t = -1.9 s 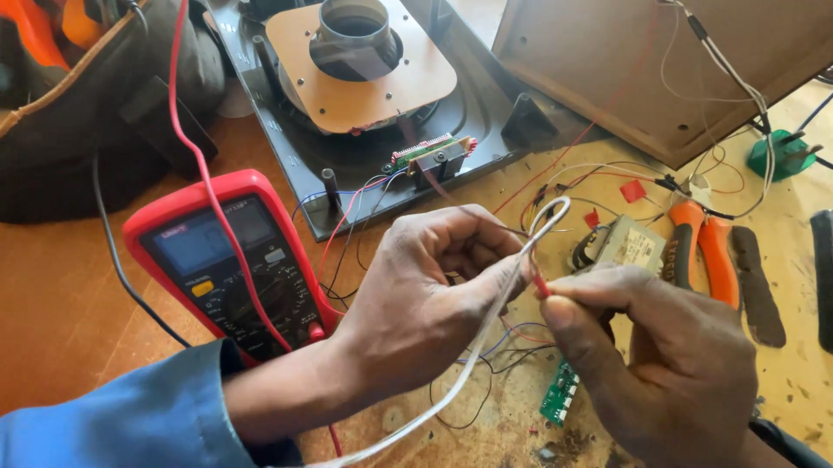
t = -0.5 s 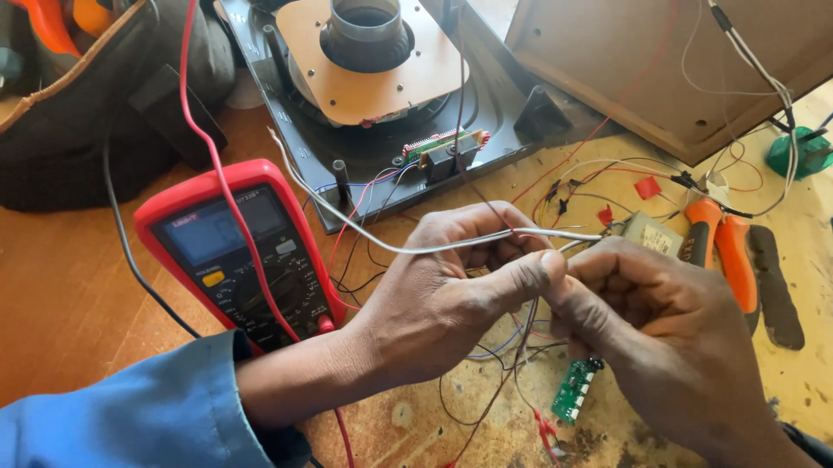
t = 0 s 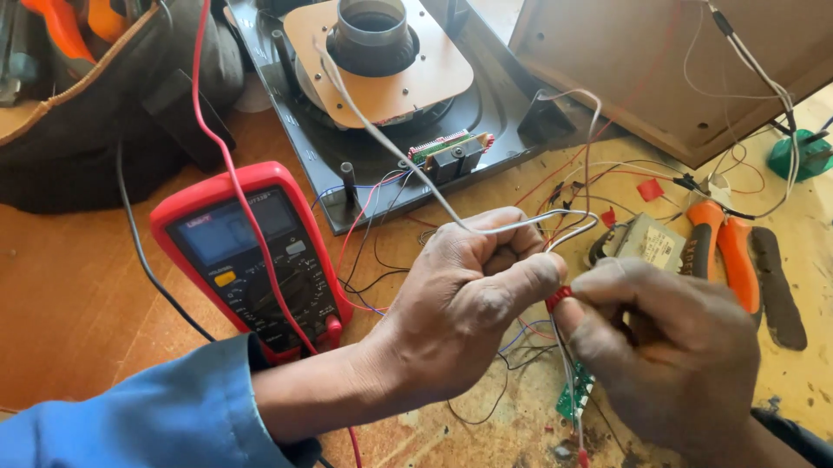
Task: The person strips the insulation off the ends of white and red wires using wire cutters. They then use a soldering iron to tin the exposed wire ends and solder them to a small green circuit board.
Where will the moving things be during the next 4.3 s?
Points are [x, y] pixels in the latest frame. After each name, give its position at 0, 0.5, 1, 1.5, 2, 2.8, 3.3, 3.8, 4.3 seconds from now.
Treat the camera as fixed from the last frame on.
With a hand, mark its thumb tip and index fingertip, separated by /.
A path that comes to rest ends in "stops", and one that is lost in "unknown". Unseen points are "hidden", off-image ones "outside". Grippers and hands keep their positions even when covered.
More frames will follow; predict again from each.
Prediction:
white wire: [560, 214] [588, 216] [530, 210] [557, 263] [500, 188] [539, 230] [571, 131] [554, 115] [547, 116]
thin red wire with taped end: hidden hidden hidden hidden [332, 365] [588, 371] [573, 381] [558, 393] [559, 394]
short dark wire with red taped end: hidden hidden hidden hidden hidden hidden [614, 372] [622, 337] [612, 326]
piece of red insulating tape: [558, 298] [550, 322] [582, 308] [550, 316] [741, 377] [576, 291] [684, 254] [766, 226] [635, 217]
left hand: [560, 261]/[507, 287] [544, 261]/[515, 289] [580, 251]/[531, 286] [545, 255]/[500, 288] [500, 174]/[463, 221] [599, 316]/[588, 301] [594, 333]/[594, 313] [561, 264]/[579, 283] [559, 264]/[559, 279]
right hand: [562, 300]/[564, 303] [545, 356]/[569, 353] [632, 247]/[565, 269] [558, 325]/[584, 344] [719, 388]/[770, 417] [616, 289]/[598, 297] [757, 217]/[766, 260] [775, 183]/[767, 187] [767, 162]/[760, 145]

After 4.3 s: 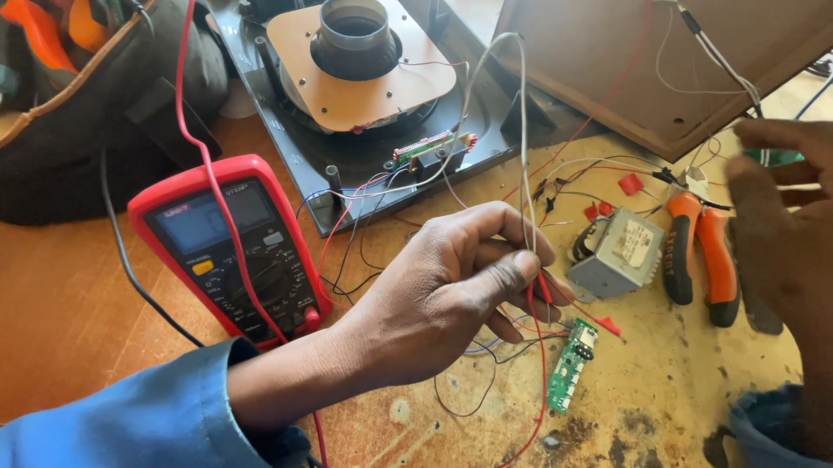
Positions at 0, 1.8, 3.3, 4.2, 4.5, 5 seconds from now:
white wire: [523, 117] [478, 88] [523, 175] [468, 191] [485, 203] [489, 201]
thin red wire with taped end: [543, 383] [549, 363] [590, 382] [644, 360] [580, 378] [541, 402]
short dark wire with red taped end: [596, 319] hidden [750, 218] stops
left hand: [540, 259]/[541, 273] [520, 221]/[524, 243] [500, 196]/[517, 147] [559, 286]/[558, 286] [572, 341]/[588, 307] [540, 368]/[598, 309]
right hand: [739, 156]/[733, 140] [780, 201]/[786, 177] [609, 254]/[605, 266] [625, 296]/[590, 276] [633, 302]/[622, 269] [622, 310]/[620, 278]

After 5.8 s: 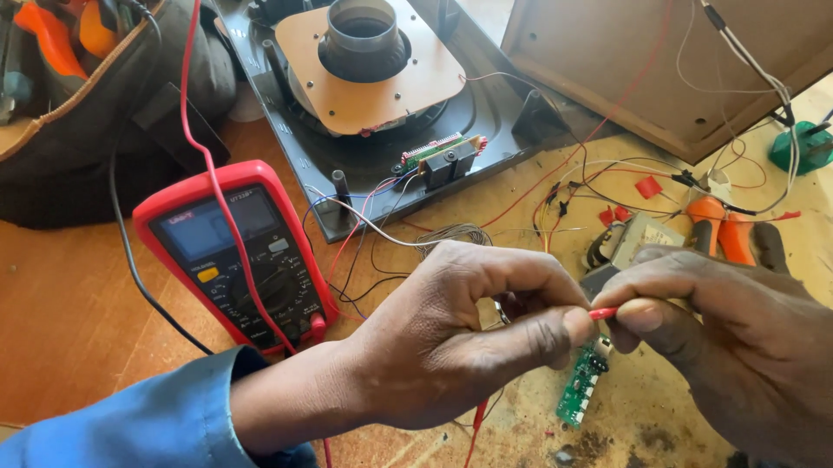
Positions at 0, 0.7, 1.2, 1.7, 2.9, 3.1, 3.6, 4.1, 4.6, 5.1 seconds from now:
white wire: [436, 243] [418, 263] [425, 269] [416, 263] [416, 257] [416, 254] [403, 258] [396, 254] [393, 256] [381, 253]
orange-handled wire cutters: [718, 226] [718, 226] [718, 226] [718, 226] [718, 226] [718, 226] [718, 226] [820, 276] outside [648, 276]
thin red wire with taped end: [475, 432] [484, 421] [505, 432] [478, 428] [487, 431] [486, 428] [508, 433] [500, 438] [490, 426] [488, 406]
left hand: [593, 326]/[592, 344] [590, 313]/[601, 324] [605, 334]/[608, 342] [595, 329]/[584, 332] [595, 328]/[576, 338] [598, 331]/[585, 337] [575, 300]/[569, 304] [562, 277]/[570, 276] [534, 253]/[559, 242] [526, 230]/[548, 211]
right hand: [631, 306]/[601, 309] [626, 291]/[597, 280] [624, 281]/[583, 300] [623, 281]/[579, 295] [593, 323]/[577, 314] [595, 320]/[586, 317] [696, 241]/[751, 268] [812, 266]/[797, 254] outside/[820, 263] [648, 313]/[621, 284]

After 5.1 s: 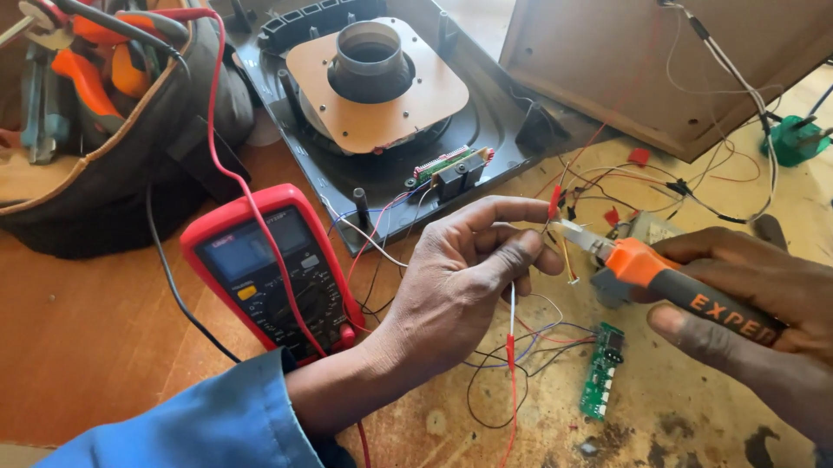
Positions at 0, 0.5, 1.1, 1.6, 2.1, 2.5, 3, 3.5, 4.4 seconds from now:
white wire: [404, 265] [405, 265] [416, 261] [418, 266] [409, 261] [412, 261] [414, 264] [406, 266] [529, 256]
orange-handled wire cutters: [657, 276] [664, 280] [639, 309] [686, 244] [667, 308] [657, 342] [655, 337] [760, 222] hidden
thin red wire with taped end: [514, 403] [521, 404] [550, 433] [656, 264] [734, 231] [689, 213] [723, 221] [685, 239] [685, 378]
left hand: [538, 237]/[556, 219] [543, 238]/[563, 220] [573, 255]/[576, 254] [591, 285]/[591, 285] [567, 259]/[571, 269] [564, 262]/[568, 271] [569, 262]/[571, 272] [553, 244]/[551, 263] [541, 215]/[542, 181]
right hand: [656, 308]/[629, 282] [652, 307]/[647, 311] [529, 384]/[584, 278] [602, 284]/[639, 266] unknown

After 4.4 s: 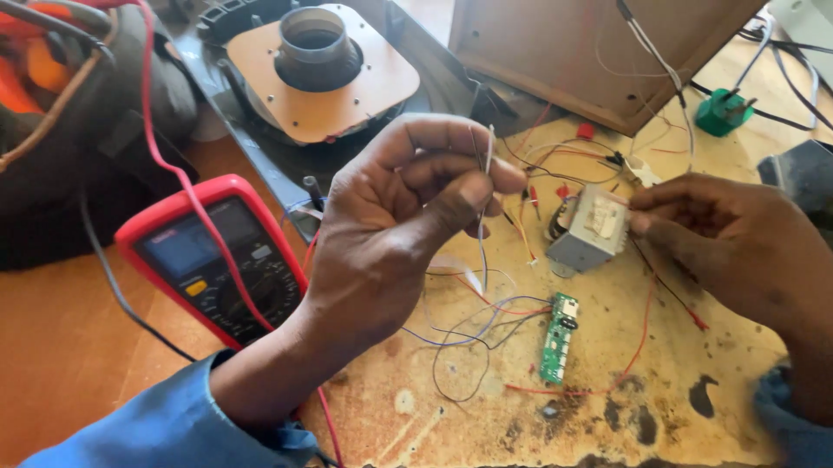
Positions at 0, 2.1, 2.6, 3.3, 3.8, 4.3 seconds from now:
white wire: [482, 227] [611, 138] [644, 148] [715, 317] [573, 331] [554, 340]
left hand: [489, 186]/[490, 153] [487, 192]/[478, 231] [504, 226]/[502, 238] [522, 417]/[510, 415] [454, 461]/[536, 403] [559, 295]/[555, 296]

